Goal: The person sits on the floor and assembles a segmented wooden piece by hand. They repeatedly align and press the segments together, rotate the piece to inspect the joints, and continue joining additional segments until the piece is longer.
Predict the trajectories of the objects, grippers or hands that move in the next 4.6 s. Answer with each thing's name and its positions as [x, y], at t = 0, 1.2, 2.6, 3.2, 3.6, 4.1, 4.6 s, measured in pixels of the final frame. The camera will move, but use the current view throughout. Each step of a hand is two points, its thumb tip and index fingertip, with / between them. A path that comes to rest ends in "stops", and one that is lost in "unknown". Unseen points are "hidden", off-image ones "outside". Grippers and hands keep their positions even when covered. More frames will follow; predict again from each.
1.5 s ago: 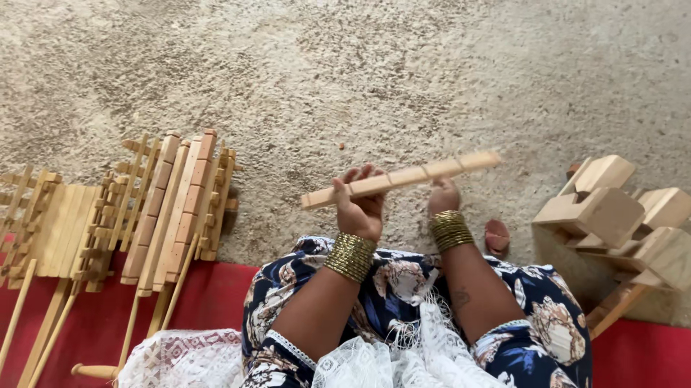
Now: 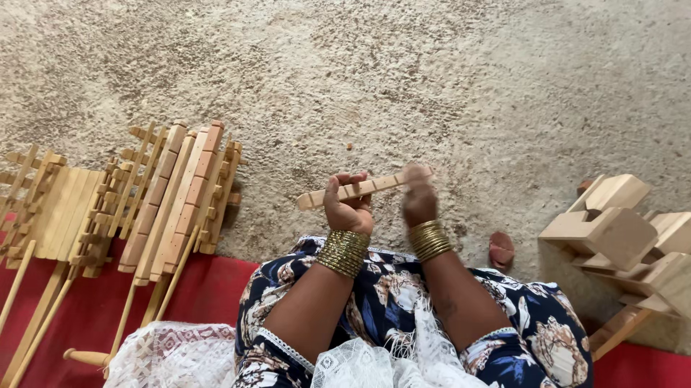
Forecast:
notched light wooden stick: [365, 188] [319, 156] [341, 148] [362, 157] [428, 193] [396, 171] [363, 153]
small folded sandpaper piece: hidden hidden [385, 219] [377, 214] [448, 165] [402, 199] [372, 212]
left hand: [332, 179]/[343, 180] [334, 155]/[352, 161] [338, 154]/[361, 166] [357, 164]/[379, 176] [414, 185]/[428, 209] [390, 172]/[405, 182] [355, 161]/[375, 172]
right hand: [412, 178]/[406, 164] [423, 198]/[419, 185] [393, 219]/[384, 214] [390, 218]/[380, 221] [444, 174]/[437, 170] [408, 192]/[402, 194] [380, 218]/[374, 221]

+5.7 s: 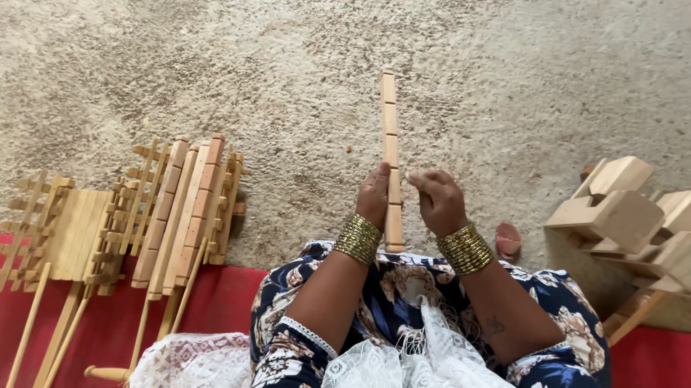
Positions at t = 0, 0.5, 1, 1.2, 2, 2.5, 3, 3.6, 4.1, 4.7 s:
notched light wooden stick: [392, 162] [387, 170] [381, 167] [414, 178] [435, 195] [402, 178] [424, 191] [461, 224] [451, 186] [348, 144]
small folded sandpaper piece: [412, 178] [391, 191] [384, 193] [416, 174] [460, 143] hidden hidden hidden hidden hidden
left hand: [387, 170]/[396, 176] [387, 174]/[390, 174] [371, 168]/[391, 181] [398, 180]/[414, 198] [419, 191]/[431, 210] [406, 184]/[406, 193] [420, 196]/[423, 207] [448, 227]/[452, 246] [433, 208]/[434, 199] [359, 159]/[374, 161]
right hand: [418, 182]/[410, 176] [396, 199]/[391, 197] [386, 209]/[383, 208] [421, 179]/[416, 180] [458, 163]/[450, 155] [393, 201]/[398, 173] [425, 177]/[444, 149] [526, 151]/[537, 137] [470, 154]/[452, 165] [386, 202]/[393, 201]

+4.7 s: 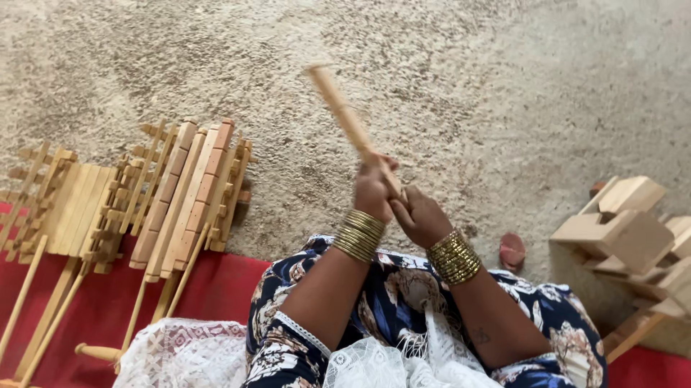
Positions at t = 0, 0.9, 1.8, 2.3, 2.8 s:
notched light wooden stick: [360, 140] [352, 132] [380, 138] [397, 159] [408, 165]
small folded sandpaper piece: hidden hidden [414, 192] [413, 196] [429, 182]
left hand: [369, 156]/[384, 160] [353, 149]/[373, 149] [369, 150]/[388, 159] [389, 161]/[401, 169] [398, 170]/[407, 184]
right hand: [393, 202]/[400, 201] [382, 208]/[378, 219] [405, 192]/[396, 190] [407, 198]/[411, 190] [428, 180]/[425, 175]

